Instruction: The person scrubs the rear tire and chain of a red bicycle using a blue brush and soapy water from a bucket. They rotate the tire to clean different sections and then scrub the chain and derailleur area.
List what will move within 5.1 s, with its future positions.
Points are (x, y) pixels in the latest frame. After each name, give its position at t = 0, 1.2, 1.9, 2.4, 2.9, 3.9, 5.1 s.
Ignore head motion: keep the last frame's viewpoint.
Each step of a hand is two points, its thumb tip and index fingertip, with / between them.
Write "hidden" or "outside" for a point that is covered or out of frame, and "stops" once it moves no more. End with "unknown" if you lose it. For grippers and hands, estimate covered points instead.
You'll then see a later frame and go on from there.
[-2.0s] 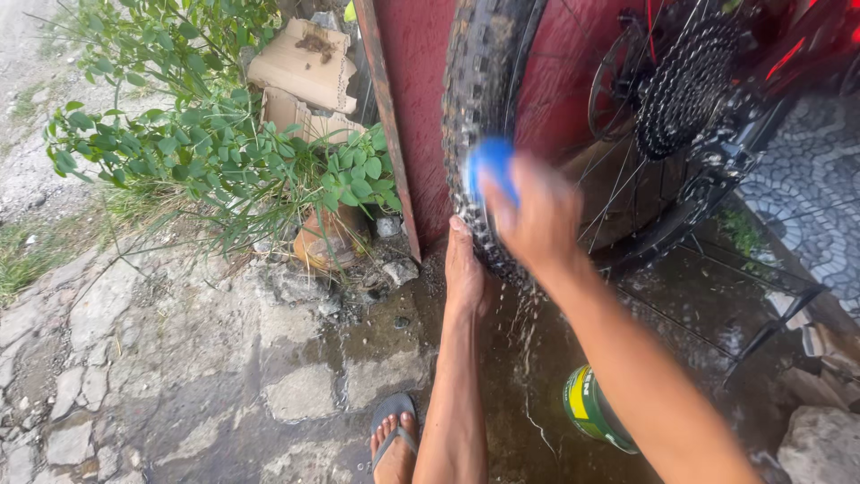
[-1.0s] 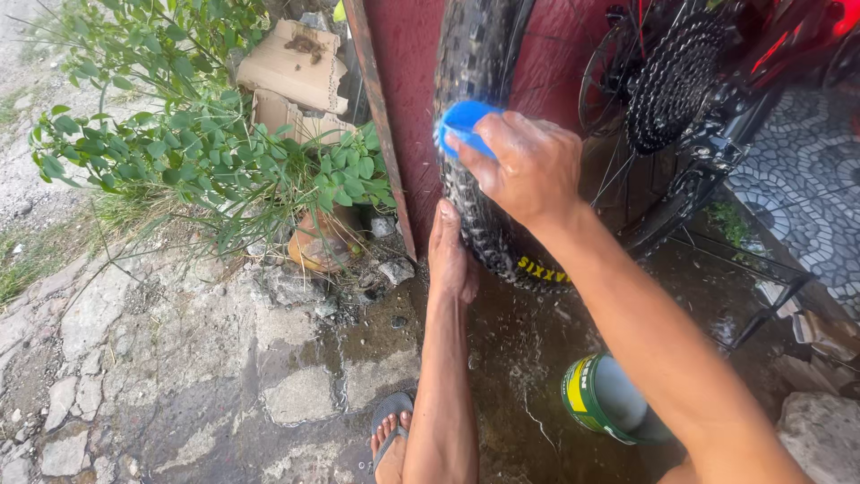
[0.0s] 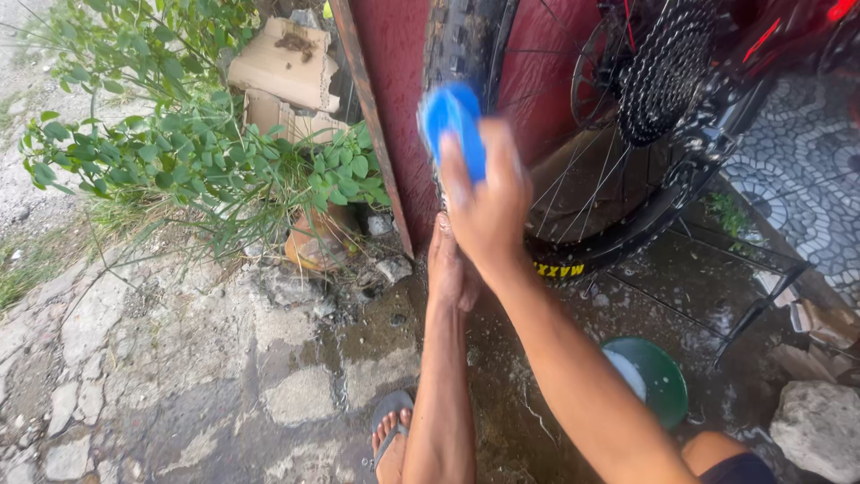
blue scrub brush: (453, 130) (480, 231) (499, 268) (513, 279) (527, 259) (509, 271) (497, 227)
red bicycle with knobby rear wheel: (626, 83) (611, 91) (607, 90) (610, 84) (605, 93) (620, 107) (625, 100)
left hand: (443, 216)/(461, 197) (426, 202)/(461, 194) (430, 207)/(444, 190) (433, 207)/(446, 189) (422, 208)/(439, 186) (430, 214)/(450, 197) (447, 259)/(478, 260)
right hand: (455, 162)/(471, 161) (478, 244)/(488, 243) (484, 263)/(490, 256) (504, 263)/(509, 270) (528, 245)/(530, 258) (513, 273)/(518, 284) (507, 251)/(509, 229)

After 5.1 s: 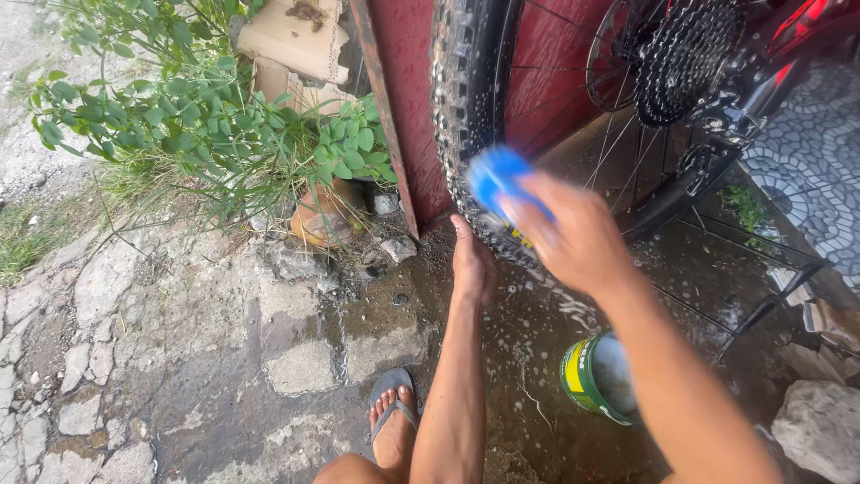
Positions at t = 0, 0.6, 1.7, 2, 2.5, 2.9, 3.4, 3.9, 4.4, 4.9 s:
blue scrub brush: (505, 183) (490, 214) (482, 167) (493, 179) (499, 225) (501, 217) (503, 215) (546, 275) (526, 226) (494, 149)
red bicycle with knobby rear wheel: (645, 70) (646, 71) (653, 20) (658, 35) (658, 42) (656, 46) (646, 42) (641, 57) (637, 66) (649, 55)
left hand: (452, 221)/(482, 227) (438, 194)/(480, 186) (430, 150)/(466, 135) (439, 158)/(466, 144) (451, 172)/(474, 161) (450, 169)/(469, 155) (443, 165)/(464, 153) (443, 166)/(457, 148) (444, 218)/(461, 217) (453, 193)/(465, 187)
right hand: (513, 206)/(517, 187) (489, 227)/(493, 218) (481, 171)/(480, 170) (491, 188)/(495, 174) (489, 215)/(492, 200) (493, 206)/(498, 201) (498, 207)/(502, 203) (540, 281)/(546, 270) (588, 386)/(592, 384) (516, 168)/(512, 157)

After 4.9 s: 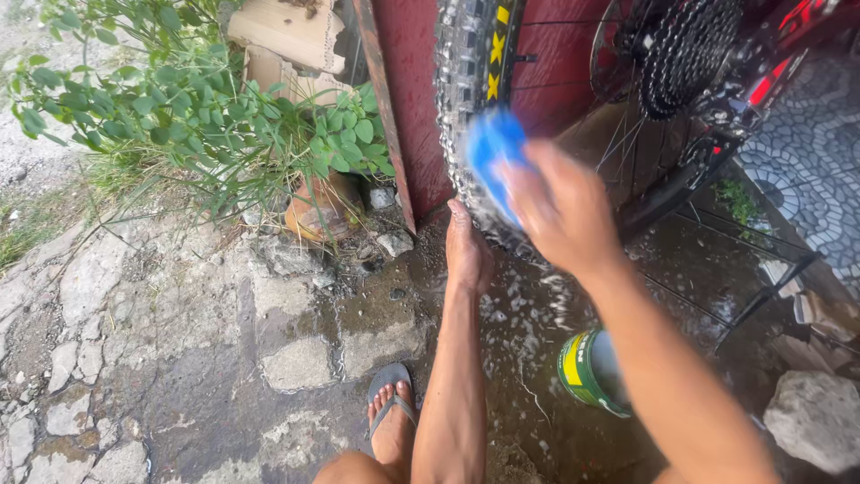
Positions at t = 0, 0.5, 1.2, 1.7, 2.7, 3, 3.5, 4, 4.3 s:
blue scrub brush: (497, 161) (475, 159) (486, 213) (436, 47) outside outside (612, 250) (603, 276) (598, 291)
red bicycle with knobby rear wheel: (648, 59) (646, 63) (649, 52) (645, 3) (633, 10) (625, 17) (653, 46) (669, 50) (648, 73)
left hand: (453, 203)/(463, 195) (445, 194)/(472, 181) (439, 178)/(470, 169) (497, 187)/(449, 152) (510, 164)/(462, 151) (504, 165)/(460, 148) (509, 197)/(447, 164) (462, 231)/(466, 224) (455, 234)/(468, 231)
right hand: (520, 181)/(514, 168) (479, 180)/(482, 171) (483, 217)/(491, 208) (480, 61)/(476, 53) outside outside (609, 262)/(630, 235) (603, 406)/(603, 406) (591, 302)/(596, 293)

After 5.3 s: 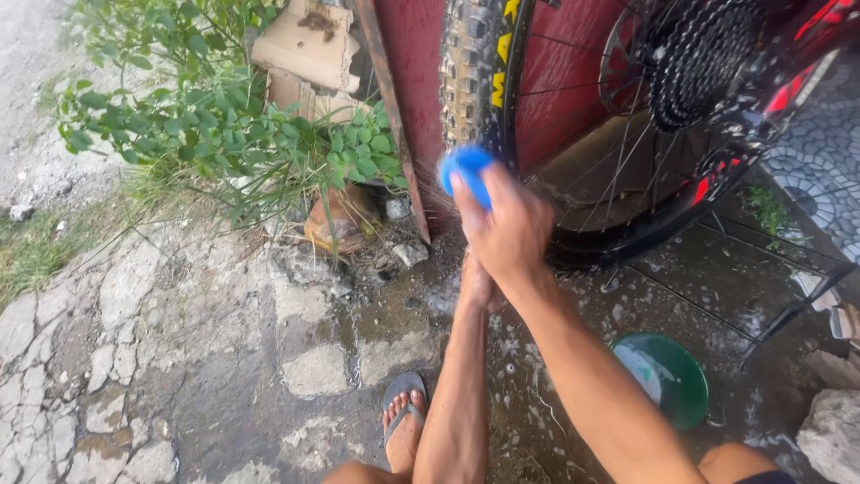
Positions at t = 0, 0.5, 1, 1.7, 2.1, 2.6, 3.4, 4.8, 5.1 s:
blue scrub brush: (469, 176) (484, 185) (492, 210) (502, 206) (532, 242) (517, 209) (531, 241) (499, 248) (623, 307)
red bicycle with knobby rear wheel: (661, 67) (668, 70) (656, 91) (654, 72) (659, 71) (659, 74) (651, 64) (666, 76) (664, 70)
left hand: (460, 223)/(499, 224) (465, 219)/(501, 212) (456, 230)/(497, 223) (480, 231)/(498, 218) (460, 230)/(476, 231) (461, 229)/(480, 213) (452, 223)/(468, 234) (432, 154)/(464, 142) (411, 155)/(431, 153)
right hand: (463, 190)/(480, 195) (477, 199)/(491, 201) (492, 207)/(504, 219) (492, 224)/(511, 216) (516, 246)/(532, 248) (524, 220)/(530, 224) (528, 246)/(528, 253) (510, 255)/(506, 260) (620, 288)/(631, 298)

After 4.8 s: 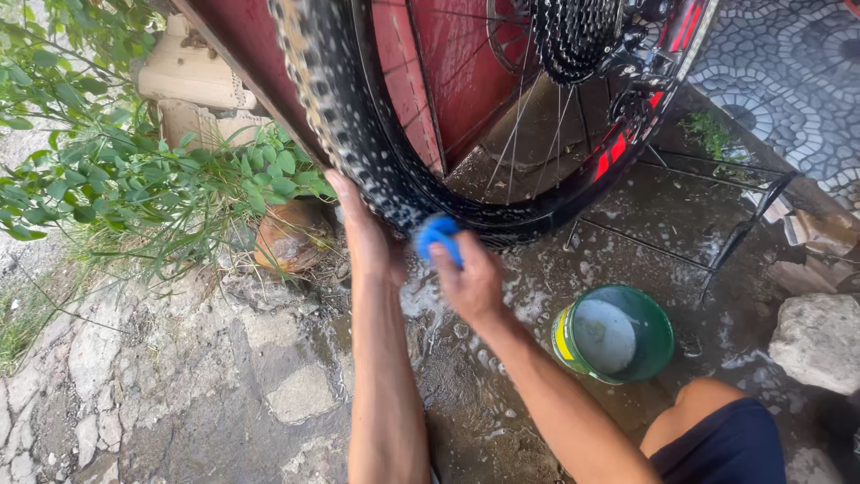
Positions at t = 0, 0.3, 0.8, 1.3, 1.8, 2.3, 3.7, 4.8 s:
blue scrub brush: (439, 242) (587, 263) (722, 224) (756, 180) (748, 196) (744, 201) (694, 274) (711, 397)
red bicycle with knobby rear wheel: (537, 30) (539, 23) outside outside outside outside outside outside
green bucket with yellow label: (614, 335) (614, 335) (614, 335) (614, 335) (614, 335) (614, 335) (614, 335) (647, 369)
black wire bike stand: (705, 215) (705, 215) (705, 215) (744, 152) (741, 155) (751, 150) outside (859, 294)
left hand: (324, 174)/(368, 147) (308, 179)/(343, 166) outside outside outside outside (749, 195)/(626, 61) (698, 364)/(613, 187)
right hand: (451, 247)/(451, 252) (578, 245)/(593, 252) (696, 234)/(741, 226) (720, 184)/(782, 193) (701, 210)/(764, 210) (702, 211)/(760, 212) (668, 276)/(696, 273) (684, 367)/(684, 363)

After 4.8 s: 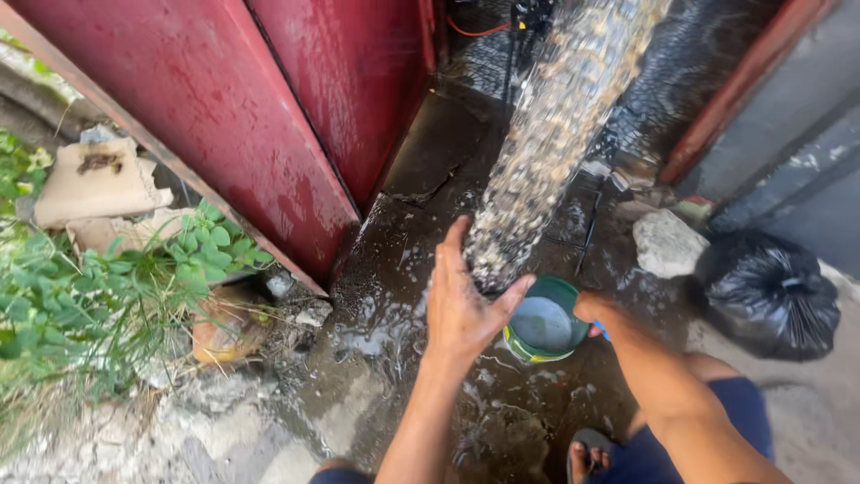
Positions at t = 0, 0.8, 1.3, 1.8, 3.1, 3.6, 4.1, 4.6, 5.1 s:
blue scrub brush: (601, 328) (598, 386) (577, 370) (598, 165) outside outside outside outside outside
red bicycle with knobby rear wheel: (558, 121) (563, 112) (599, 51) (563, 58) (560, 11) outside outside outside outside
green bucket with yellow label: (546, 320) (587, 390) (584, 382) stops
left hand: (530, 276)/(458, 212) (547, 252)/(485, 190) (557, 238)/(489, 183) (566, 199)/(484, 145) (568, 126)/(491, 69) outside outside outside (385, 68)/(343, 82)
right hand: (576, 316)/(577, 315) (580, 382)/(584, 378) (566, 378)/(569, 362) (585, 161)/(626, 118) outside outside outside outside outside

